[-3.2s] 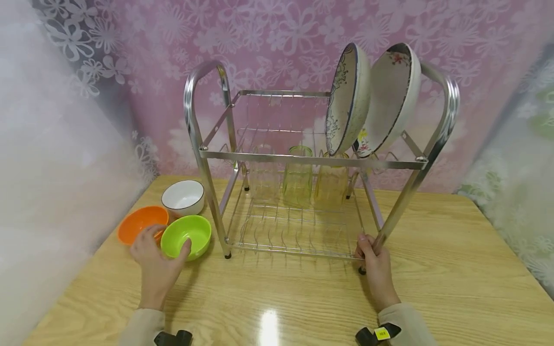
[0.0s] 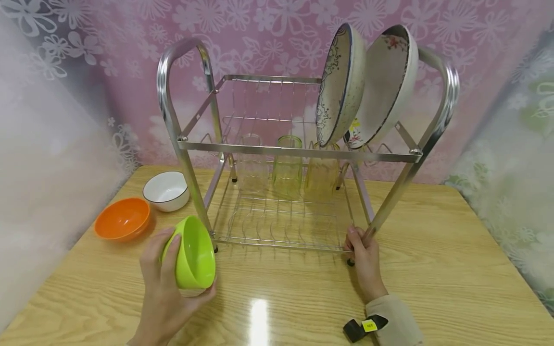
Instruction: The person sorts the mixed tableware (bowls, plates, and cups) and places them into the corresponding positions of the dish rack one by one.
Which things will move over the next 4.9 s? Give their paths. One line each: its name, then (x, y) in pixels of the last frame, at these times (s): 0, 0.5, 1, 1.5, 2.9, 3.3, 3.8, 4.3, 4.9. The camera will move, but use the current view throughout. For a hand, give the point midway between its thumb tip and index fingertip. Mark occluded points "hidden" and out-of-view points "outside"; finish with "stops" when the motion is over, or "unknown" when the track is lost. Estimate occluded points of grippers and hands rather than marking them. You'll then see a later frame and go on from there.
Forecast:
lime green plastic bowl: (192, 253) (210, 246) (232, 226) (248, 218) (234, 213) stops
left hand: (201, 258) (223, 252) (244, 229) (255, 216) (235, 197) (170, 186) (130, 202) (131, 214) (133, 214)

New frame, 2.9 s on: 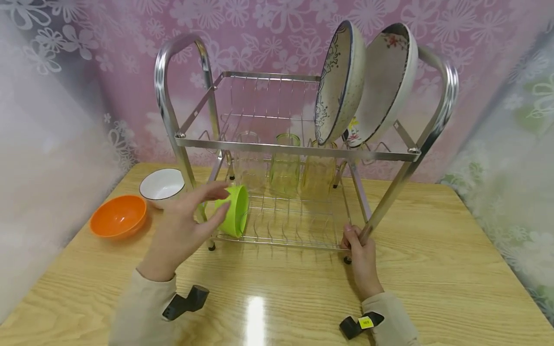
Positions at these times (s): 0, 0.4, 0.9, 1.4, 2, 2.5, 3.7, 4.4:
orange plastic bowl: (119, 217) (119, 217) (119, 217) (121, 216) (120, 216) (121, 210) (171, 249) (193, 257)
left hand: (233, 195) (168, 183) (127, 200) (127, 212) (129, 212) (129, 208) (169, 242) (188, 246)

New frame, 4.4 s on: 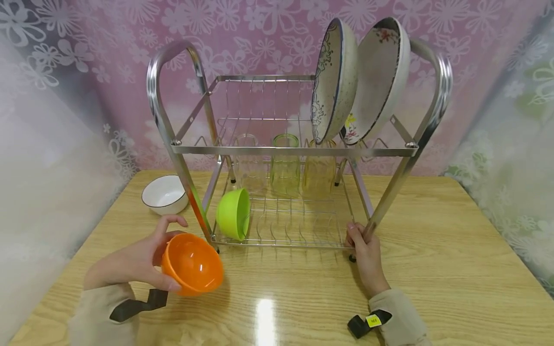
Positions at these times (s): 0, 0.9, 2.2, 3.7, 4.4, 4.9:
orange plastic bowl: (192, 264) (253, 214) (258, 213) (258, 211) (253, 204) (251, 202)
left hand: (190, 252) (264, 221) (271, 216) (279, 211) (280, 217) (273, 205)

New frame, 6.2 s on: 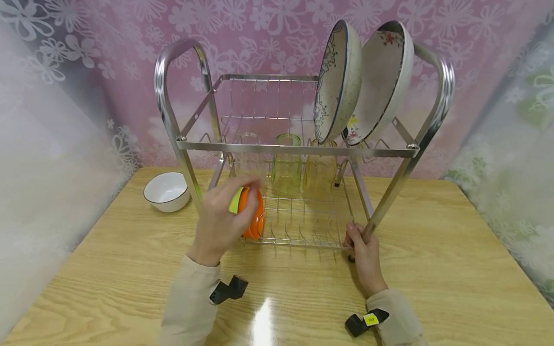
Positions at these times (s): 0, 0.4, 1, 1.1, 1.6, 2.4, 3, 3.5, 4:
white bowl with dark rim: (167, 191) (167, 191) (167, 191) (167, 191) (165, 201) (136, 186) (153, 207) (182, 239) (274, 250)
left hand: (261, 185) (153, 175) (177, 201) (179, 204) (185, 213) (151, 195) (158, 227) (178, 261) (264, 266)

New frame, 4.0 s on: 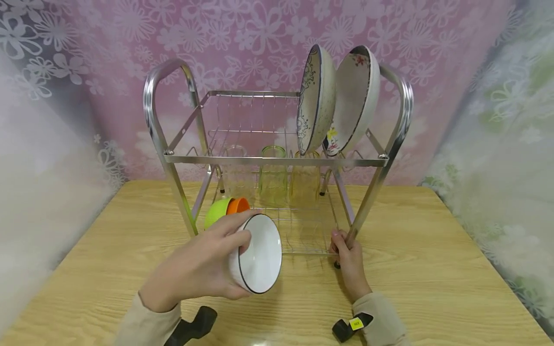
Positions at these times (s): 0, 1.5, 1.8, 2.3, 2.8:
white bowl with dark rim: (256, 253) (261, 225) stops
left hand: (250, 272) (273, 231) (274, 227) (275, 227) (272, 232)

